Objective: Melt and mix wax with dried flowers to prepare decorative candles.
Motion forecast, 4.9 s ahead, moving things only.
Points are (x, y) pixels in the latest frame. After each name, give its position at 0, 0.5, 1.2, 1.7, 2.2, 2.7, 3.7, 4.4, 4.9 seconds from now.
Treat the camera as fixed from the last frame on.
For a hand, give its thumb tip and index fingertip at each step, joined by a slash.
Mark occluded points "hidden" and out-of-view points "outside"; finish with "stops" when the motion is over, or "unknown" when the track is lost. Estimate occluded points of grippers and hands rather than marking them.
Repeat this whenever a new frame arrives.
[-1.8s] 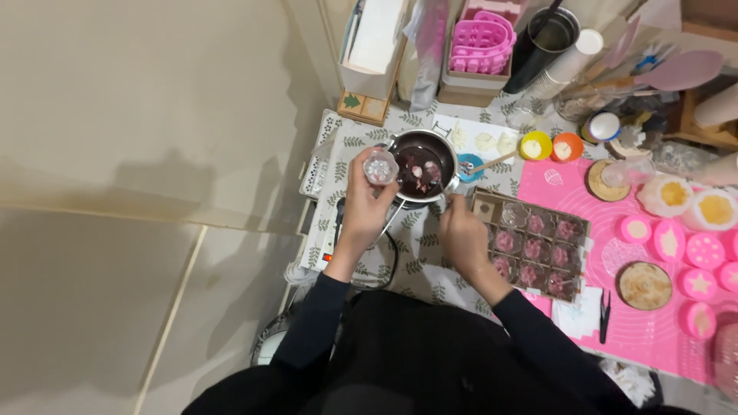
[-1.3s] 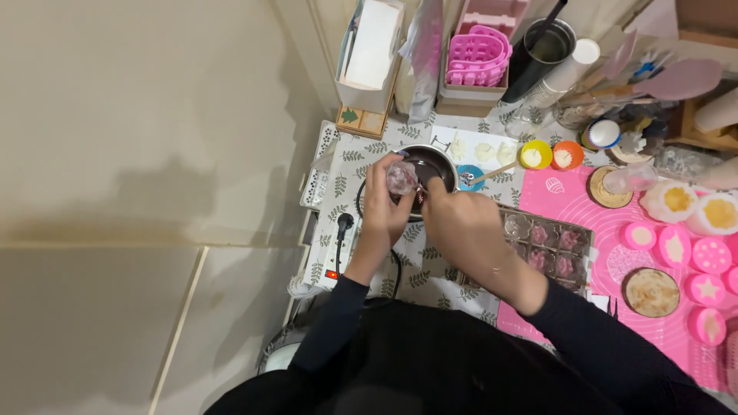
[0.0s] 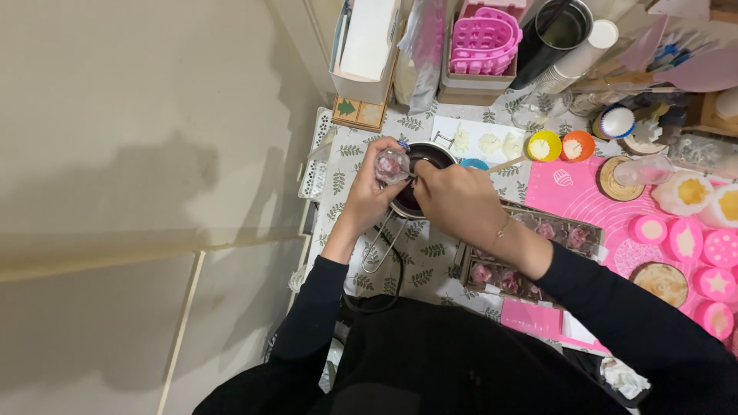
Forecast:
metal spoon: (408, 174) (418, 170) (414, 175) (459, 163) (446, 201) (439, 202) (452, 204) (636, 255) (667, 244)
clear flower-shaped candle cup: (391, 166) (392, 170) (387, 171) (385, 172) (393, 182) (418, 176) (361, 150) (497, 217) (498, 222)
left hand: (406, 182)/(399, 149) (405, 184)/(399, 150) (398, 192)/(400, 156) (396, 192)/(392, 149) (412, 197)/(392, 166) (427, 195)/(416, 161) (398, 157)/(353, 136) (519, 233)/(505, 207) (585, 269)/(589, 223)
right hand: (418, 179)/(425, 176) (429, 178)/(433, 181) (427, 175)/(426, 186) (472, 181)/(462, 189) (477, 218)/(462, 219) (448, 211)/(442, 221) (459, 221)/(464, 213) (638, 277)/(625, 277) (672, 267)/(660, 267)

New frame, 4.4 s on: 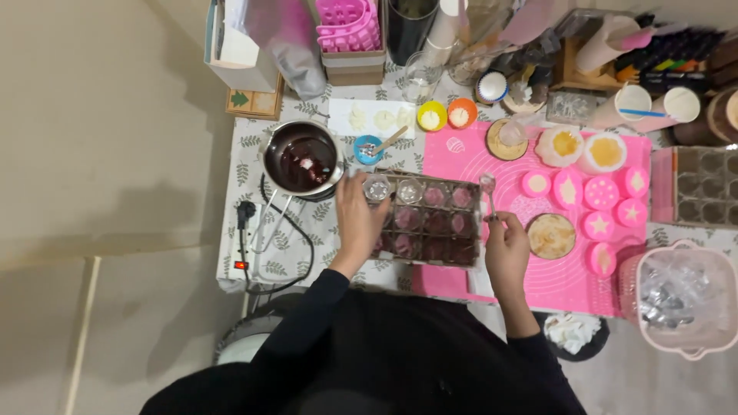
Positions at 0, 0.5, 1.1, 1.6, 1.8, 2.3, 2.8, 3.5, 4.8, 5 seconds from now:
metal spoon: (490, 202) (512, 187) (529, 203) (507, 187) (458, 174) (303, 175) (239, 166) (289, 149) (295, 164) (297, 170)
clear flower-shaped candle cup: (435, 195) (435, 195) (433, 193) (431, 191) (376, 186) (270, 174) (251, 154) (267, 158) (218, 161) (220, 168)
left hand: (386, 198)/(365, 175) (447, 222)/(438, 178) (443, 203)/(433, 152) (440, 198)/(416, 163) (397, 190)/(372, 162) (289, 186)/(255, 157) (265, 168)/(244, 135) (285, 171)/(266, 143) (246, 176)/(221, 144) (246, 177)/(225, 152)
right hand: (494, 222)/(485, 224) (519, 207)/(511, 209) (535, 226)/(525, 226) (517, 207)/(510, 210) (475, 193)/(467, 196) (322, 182)/(318, 175) (258, 178)/(267, 181) (299, 145)/(301, 150) (317, 184)/(303, 165) (317, 189)/(305, 170)

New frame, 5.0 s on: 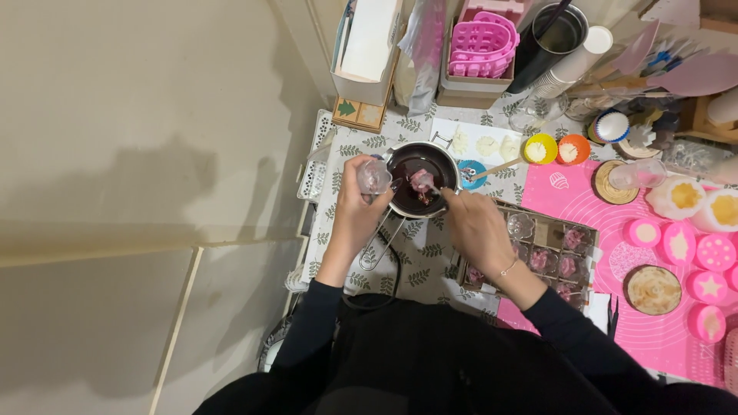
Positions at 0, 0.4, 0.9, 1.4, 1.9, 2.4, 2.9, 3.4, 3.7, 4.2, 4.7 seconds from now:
metal spoon: (436, 189) (444, 188) (455, 176) (518, 179) (633, 269) (676, 265) (676, 263) (608, 232) (535, 225) (469, 207) (461, 184)
clear flower-shaped candle cup: (372, 178) (373, 172) (392, 177) (412, 178) (546, 231) stops
clear flower-shaped candle cup: (574, 240) (574, 240) (574, 240) (574, 240) (574, 240) (574, 240) (548, 234) (512, 225) (484, 215) (440, 195) (438, 186)
left hand: (390, 190)/(374, 161) (389, 185)/(372, 155) (406, 193)/(392, 149) (433, 193)/(415, 160) (556, 252)/(564, 220) (586, 247)/(589, 206) (580, 240)/(579, 198) (537, 239)/(525, 206) (503, 231)/(495, 195) (455, 210)/(446, 181) (460, 203)/(449, 177)
right hand: (454, 212)/(446, 191) (462, 203)/(457, 192) (484, 199)/(466, 193) (538, 206)/(532, 193) (645, 293)/(631, 285) (691, 291)/(677, 283) (695, 287)/(678, 280) (641, 252)/(623, 244) (561, 239)/(554, 228) (482, 222)/(479, 199) (489, 189)/(478, 172)

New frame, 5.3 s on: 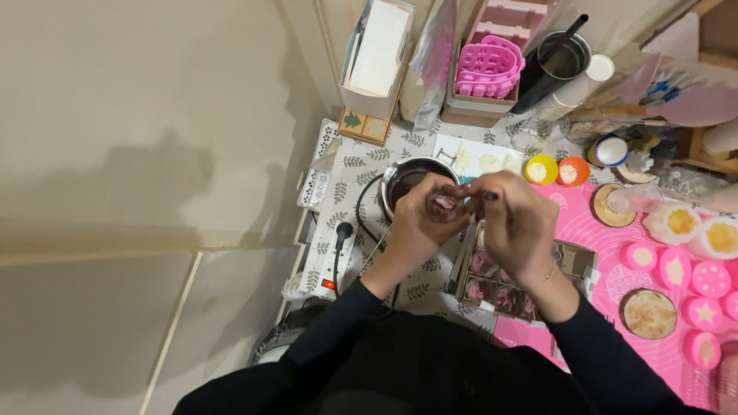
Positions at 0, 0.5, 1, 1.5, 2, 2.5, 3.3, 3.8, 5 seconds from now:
metal spoon: (464, 194) (475, 182) (476, 183) (479, 188) (479, 184) (448, 210) (462, 182) (453, 183) (432, 208)
clear flower-shaped candle cup: (445, 204) (445, 202) (443, 206) (445, 207) (440, 201) (434, 194) (433, 203) (428, 211) (398, 171)
left hand: (472, 216)/(455, 192) (468, 217)/(456, 194) (460, 222)/(455, 200) (462, 224)/(456, 200) (460, 218)/(453, 194) (459, 209)/(448, 189) (448, 227)/(448, 204) (437, 235)/(444, 205) (408, 193)/(407, 154)
right hand: (492, 180)/(478, 184) (513, 151)/(491, 161) (513, 151)/(491, 163) (522, 157)/(498, 168) (521, 159)/(498, 167) (463, 231)/(458, 228) (502, 155)/(480, 166) (472, 155)/(457, 171) (445, 234)/(436, 216)

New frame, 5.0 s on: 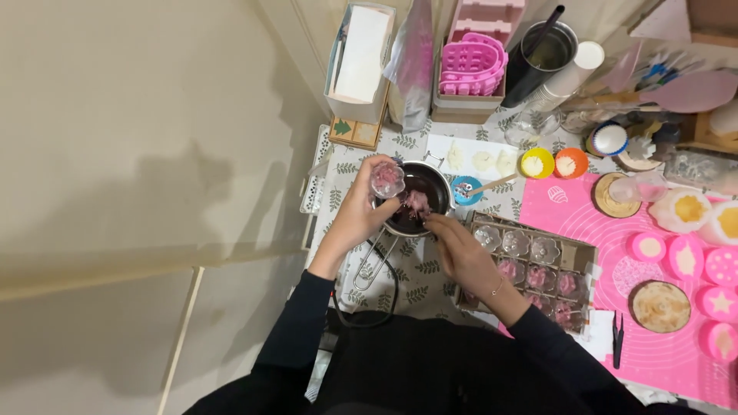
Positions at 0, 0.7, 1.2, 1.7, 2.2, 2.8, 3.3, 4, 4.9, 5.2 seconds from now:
metal spoon: (424, 214) (437, 190) (422, 186) (439, 194) (444, 199) (425, 210) (443, 203) (418, 201) (433, 206) (432, 202)
clear flower-shaped candle cup: (386, 180) (390, 187) (385, 176) (402, 182) (407, 188) (378, 201) (386, 199) (386, 189) (404, 190) (398, 185)
left hand: (397, 201)/(393, 163) (398, 207)/(388, 169) (399, 188)/(380, 160) (415, 196)/(396, 167) (420, 203)/(399, 175) (396, 216)/(378, 185) (403, 217)/(388, 180) (401, 208)/(386, 172) (411, 203)/(396, 174) (410, 195)/(389, 171)
right hand: (440, 239)/(429, 223) (485, 184)/(468, 187) (444, 184)/(431, 185) (467, 197)/(454, 192) (471, 202)/(459, 199) (444, 228)/(434, 214) (488, 193)/(468, 193) (454, 202)/(435, 198) stops

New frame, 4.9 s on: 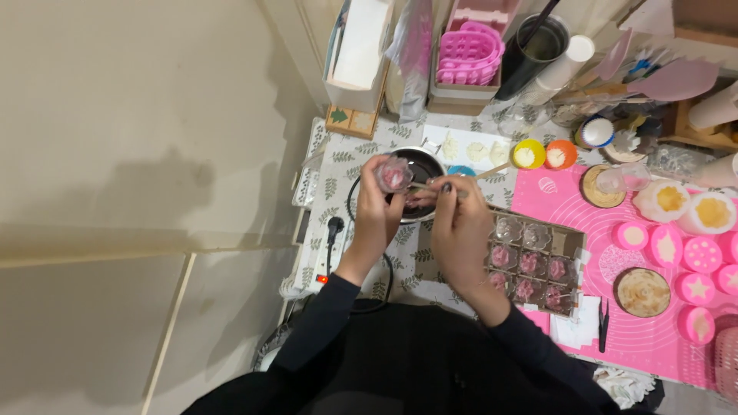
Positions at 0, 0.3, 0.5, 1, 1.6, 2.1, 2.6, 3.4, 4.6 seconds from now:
metal spoon: (423, 187) (421, 186) (422, 180) (422, 194) (414, 194) (431, 182) (443, 187) (422, 202) (439, 210)
clear flower-shaped candle cup: (394, 174) (388, 170) (388, 167) (368, 186) (395, 181) (400, 183) (379, 180) (336, 182) (387, 169)
left hand: (401, 188)/(387, 159) (400, 180)/(379, 156) (402, 180)/(378, 156) (386, 198)/(367, 170) (408, 196)/(389, 164) (408, 202)/(400, 165) (391, 197)/(376, 165) (357, 196)/(332, 166) (402, 180)/(391, 163)
right hand: (445, 185)/(433, 186) (442, 190)/(429, 184) (453, 190)/(439, 181) (440, 218)/(431, 204) (439, 201)/(429, 194) (462, 176)/(446, 177) (472, 201)/(459, 191) (441, 227)/(433, 205) (460, 231)/(453, 225)

